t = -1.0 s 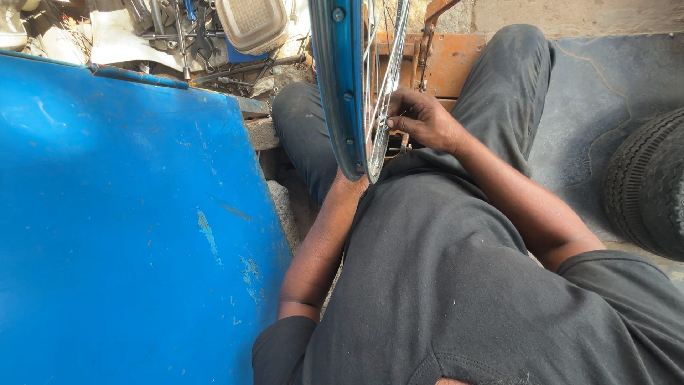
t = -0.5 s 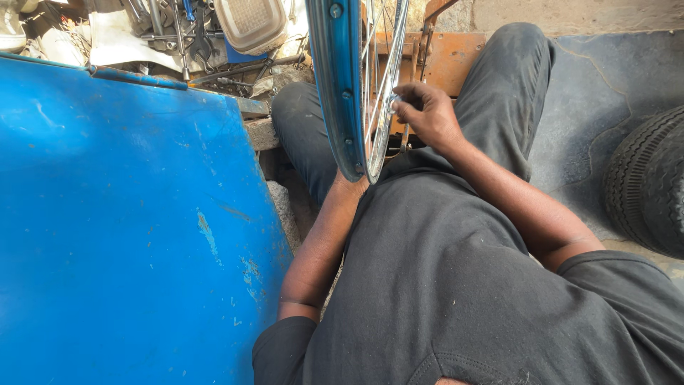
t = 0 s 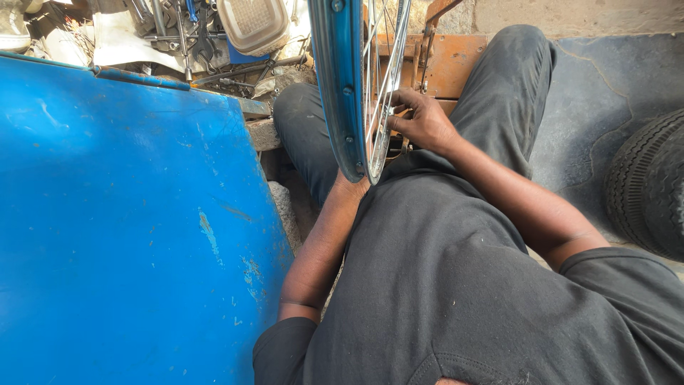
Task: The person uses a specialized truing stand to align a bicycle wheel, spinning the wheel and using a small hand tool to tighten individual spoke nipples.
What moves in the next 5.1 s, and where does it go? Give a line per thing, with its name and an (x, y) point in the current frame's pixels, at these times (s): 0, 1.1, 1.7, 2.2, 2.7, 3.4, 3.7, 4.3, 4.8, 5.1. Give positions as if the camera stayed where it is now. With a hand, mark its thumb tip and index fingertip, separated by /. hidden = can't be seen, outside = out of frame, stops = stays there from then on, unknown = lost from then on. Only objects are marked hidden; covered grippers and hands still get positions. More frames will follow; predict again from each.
small round metal spoke wrench: (389, 114) (386, 115) (393, 109) (386, 113) (390, 121) (391, 114) (392, 114) (387, 116) (397, 100) (390, 104)
left hand: (369, 126)/(378, 122) (367, 126)/(376, 123) (369, 124)/(381, 121) (371, 101)/(387, 103) (386, 105)/(391, 107) (373, 107)/(381, 103) (368, 105)/(384, 113) (369, 107)/(383, 119) (370, 111)/(382, 114) (366, 111)/(380, 110)
right hand: (381, 121)/(382, 101) (385, 113)/(392, 106) (387, 104)/(398, 101) (384, 113)/(391, 107) (391, 110)/(399, 110) (386, 117)/(390, 107) (385, 122)/(386, 102) (391, 113)/(396, 102) (400, 98)/(400, 88) (388, 105)/(390, 97)

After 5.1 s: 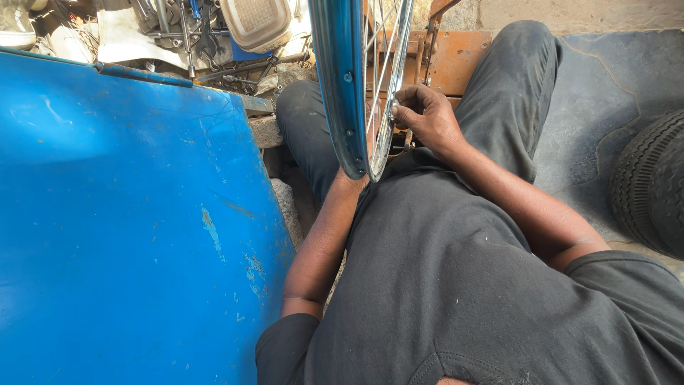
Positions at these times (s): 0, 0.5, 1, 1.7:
small round metal spoke wrench: (394, 106) (388, 109) (386, 110) (397, 91)
left hand: (370, 113)/(384, 112) (370, 113)/(381, 116) (369, 116)/(382, 120) (356, 107)/(359, 97)
right hand: (392, 107)/(394, 99) (380, 116)/(386, 98) (380, 110)/(376, 105) (400, 87)/(405, 82)

